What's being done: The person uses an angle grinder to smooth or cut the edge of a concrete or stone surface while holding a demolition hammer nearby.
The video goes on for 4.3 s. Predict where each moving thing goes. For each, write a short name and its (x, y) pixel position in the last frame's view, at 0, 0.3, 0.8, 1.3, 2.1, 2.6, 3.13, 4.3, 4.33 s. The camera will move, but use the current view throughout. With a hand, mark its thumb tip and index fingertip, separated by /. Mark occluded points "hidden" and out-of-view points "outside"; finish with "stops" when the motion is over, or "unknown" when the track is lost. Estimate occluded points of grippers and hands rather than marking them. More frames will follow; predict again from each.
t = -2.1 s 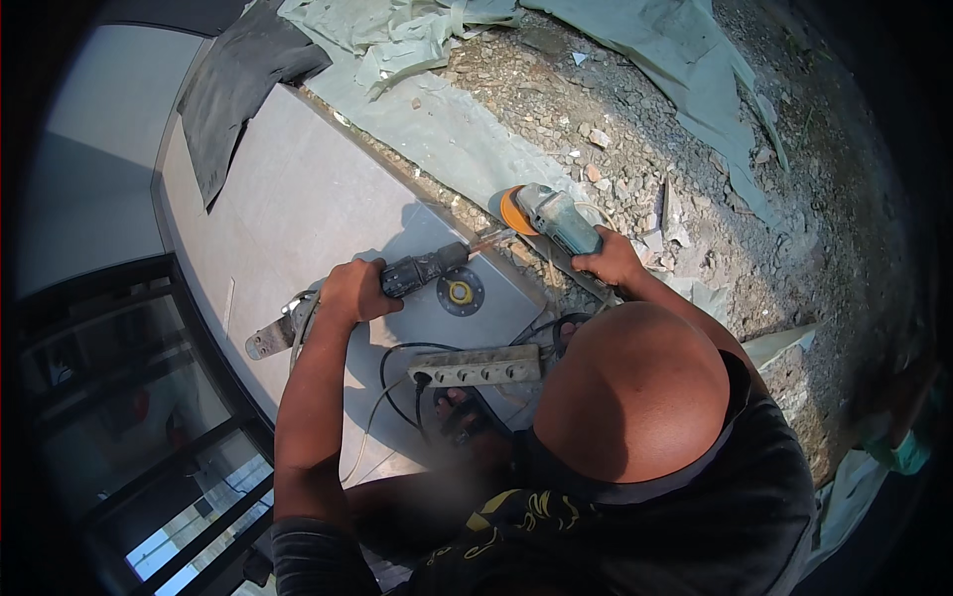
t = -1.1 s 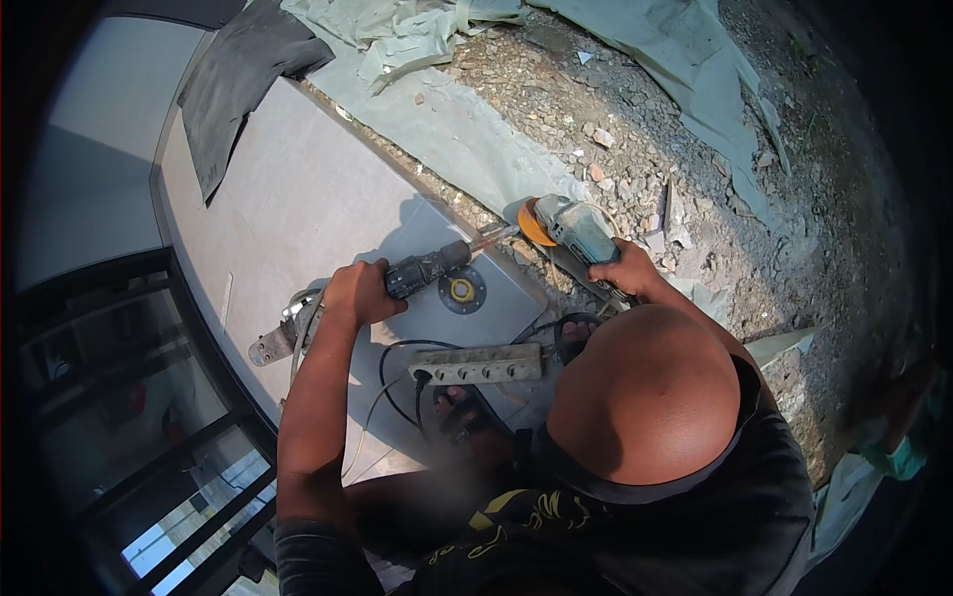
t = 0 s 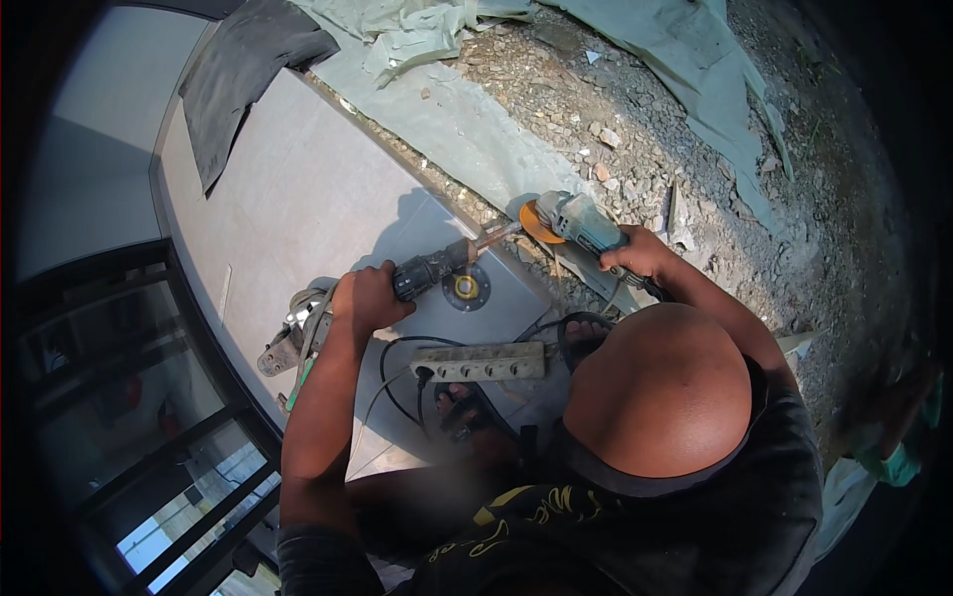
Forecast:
demolition hammer with chisel bit: (399, 283) (399, 283) (397, 284) (398, 283) (389, 257) stops
left hand: (408, 307)/(385, 283) (408, 308)/(385, 283) (408, 309)/(384, 284) (407, 308)/(384, 283) (390, 284)/(379, 259) stops
right hand: (605, 265)/(611, 246) (605, 261)/(610, 245) (604, 259)/(610, 243) (606, 264)/(613, 247) (606, 279)/(620, 253) (597, 286)/(618, 254) stops

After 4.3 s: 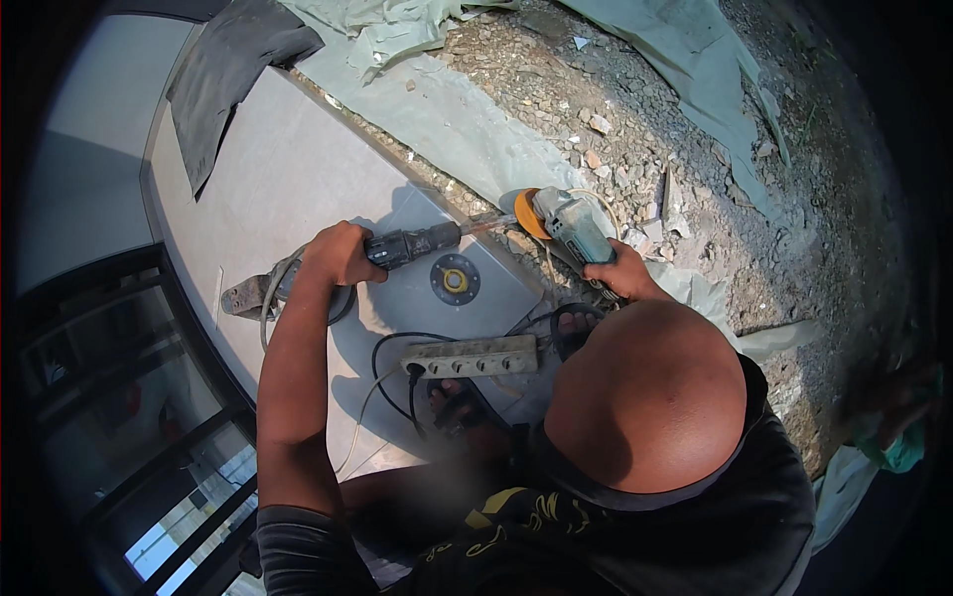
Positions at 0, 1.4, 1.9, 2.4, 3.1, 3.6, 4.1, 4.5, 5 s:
teal angle grinder with orange disc: (573, 226) (574, 220) (585, 218) (579, 234) (605, 226) (580, 232) (596, 218) (578, 208) (574, 212)
demolition hammer with chisel bit: (372, 253) (372, 254) (371, 247) (369, 239) (363, 222) (361, 226) (367, 248) stops
left hand: (377, 281)/(366, 255) (378, 283)/(366, 256) (375, 276)/(360, 252) (374, 267)/(360, 243) (378, 244)/(345, 223) (382, 252)/(341, 233) (399, 266)/(347, 264) stops
right hand: (585, 274)/(604, 245) (583, 268)/(604, 243) (596, 270)/(610, 245) (594, 287)/(606, 256) (612, 280)/(624, 253) (587, 286)/(605, 259) (599, 274)/(615, 249) (587, 259)/(601, 233) (581, 262)/(596, 238)

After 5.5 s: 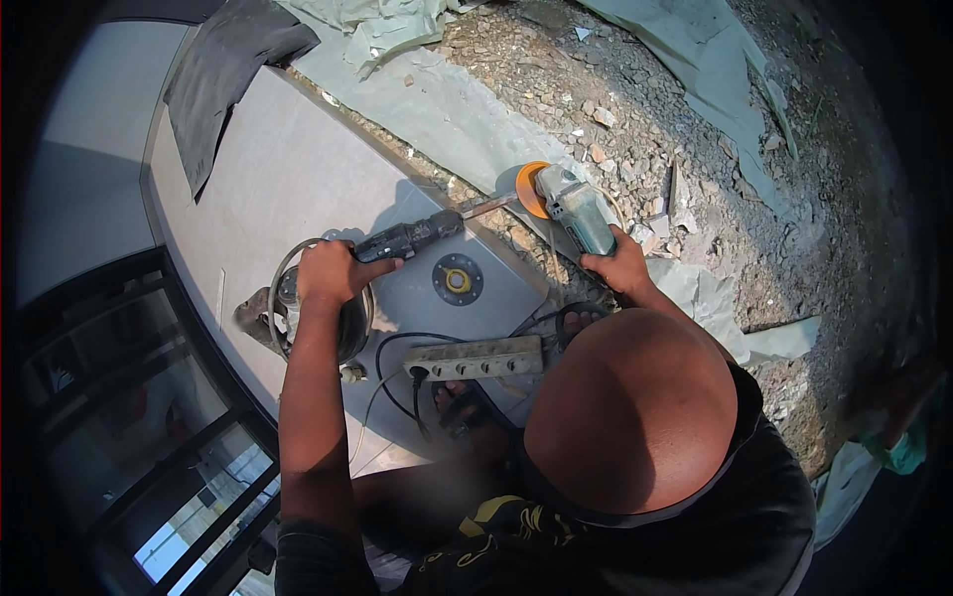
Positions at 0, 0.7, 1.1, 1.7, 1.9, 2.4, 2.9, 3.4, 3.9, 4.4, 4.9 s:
right hand: (584, 260)/(600, 233) (586, 259)/(602, 234) (584, 256)/(601, 229) (584, 256)/(601, 230) (583, 254)/(600, 228) (582, 251)/(603, 224) (586, 248)/(603, 223) (587, 244)/(604, 220) (585, 245)/(606, 216) stops

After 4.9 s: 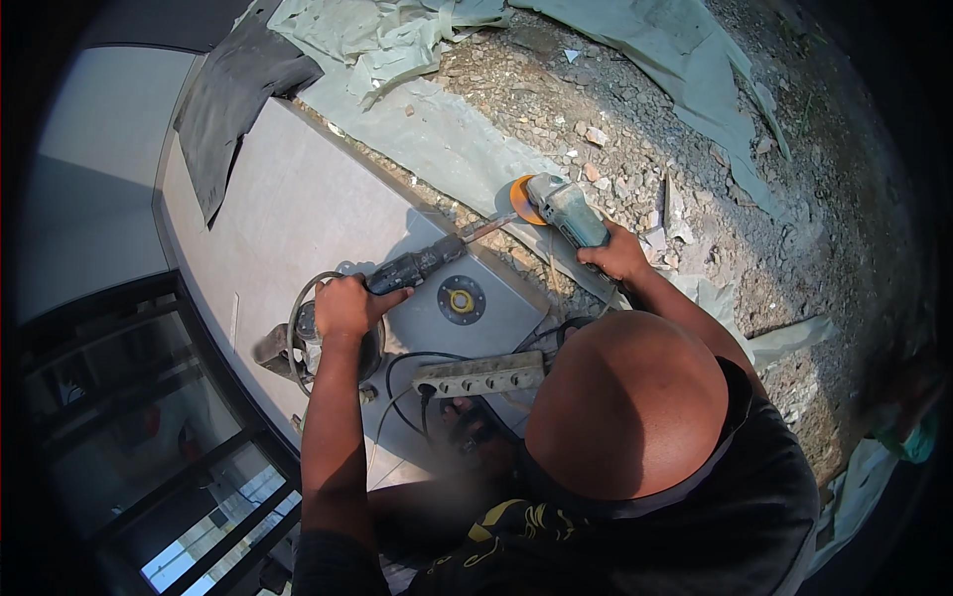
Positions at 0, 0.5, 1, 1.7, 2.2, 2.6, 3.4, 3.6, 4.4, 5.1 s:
teal angle grinder with orange disc: (567, 210) (571, 210) (568, 210) (578, 223) (584, 230) (597, 219) (581, 192) (586, 193) (568, 161) (576, 164)
demolition hammer with chisel bit: (374, 282) (374, 281) (373, 281) (367, 261) (370, 253) (370, 253) (379, 267) (380, 270) (390, 279) (391, 277)
left hand: (410, 298)/(359, 296) (410, 298)/(358, 296) (408, 297)/(356, 294) (393, 276)/(350, 272) (387, 262)/(357, 254) (390, 262)/(359, 255) (400, 272)/(372, 271) (405, 272)/(373, 276) (415, 281)/(383, 293) (416, 279)/(387, 291)
right hand: (579, 259)/(604, 229) (583, 256)/(601, 233) (582, 258)/(601, 231) (589, 275)/(607, 245) (590, 284)/(608, 256) (597, 274)/(620, 244) (598, 243)/(614, 217) (605, 246)/(620, 222) (603, 202)/(616, 171) (602, 205)/(617, 188)

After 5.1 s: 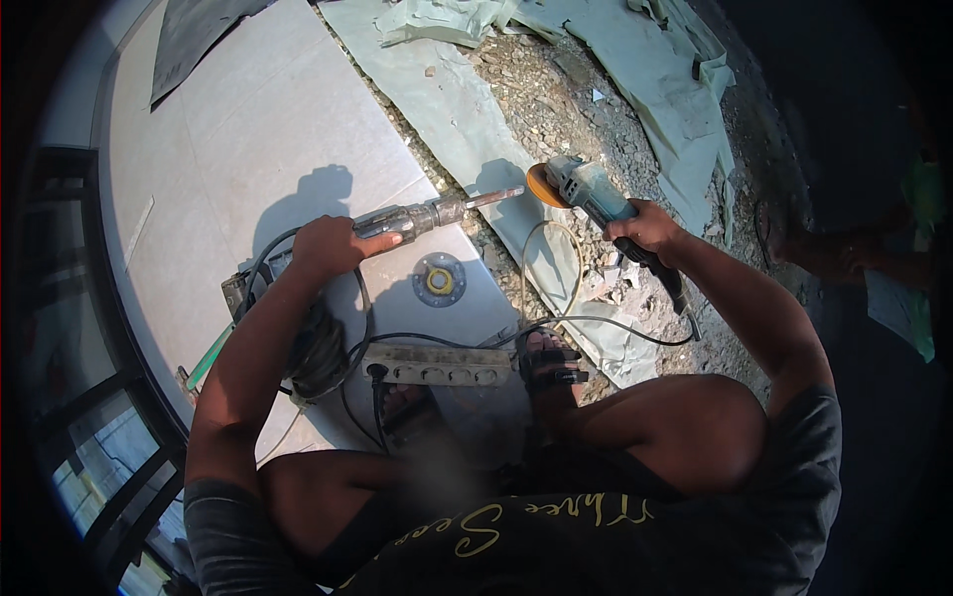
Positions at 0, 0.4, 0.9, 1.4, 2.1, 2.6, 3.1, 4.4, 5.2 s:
right hand: (606, 234)/(614, 224) (598, 236)/(608, 220) (604, 233)/(611, 220) (602, 224)/(611, 216) (598, 219)/(608, 214) (598, 218)/(608, 205) (595, 218)/(606, 208) (592, 245)/(609, 222) (597, 231)/(608, 221)

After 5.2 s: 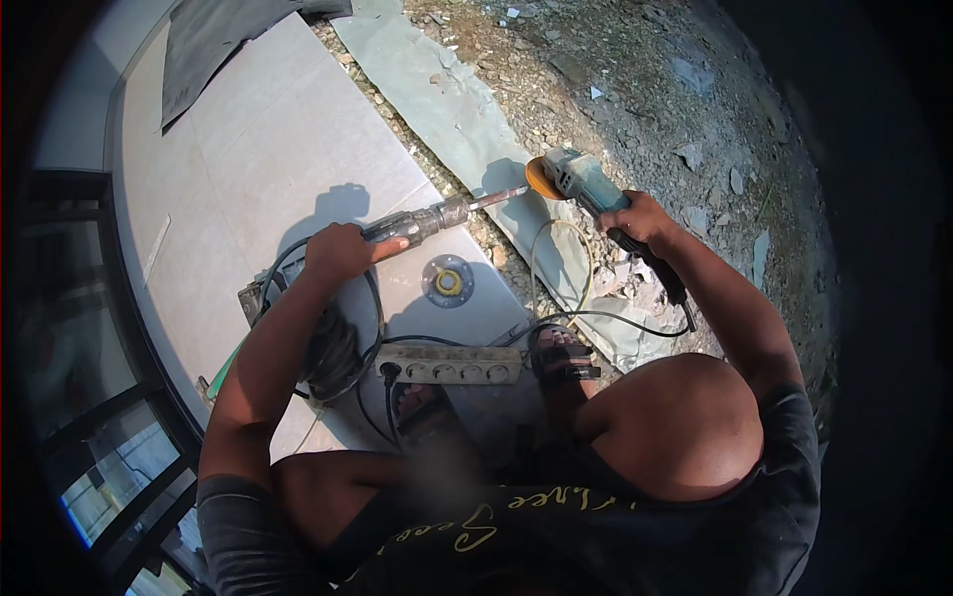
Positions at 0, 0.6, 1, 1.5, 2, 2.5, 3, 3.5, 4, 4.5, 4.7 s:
right hand: (600, 224)/(612, 215) (600, 220)/(609, 207) (596, 218)/(610, 211) (594, 218)/(607, 212) (597, 217)/(610, 212) (595, 217)/(609, 213) (595, 217)/(608, 216) (594, 211)/(608, 208) stops

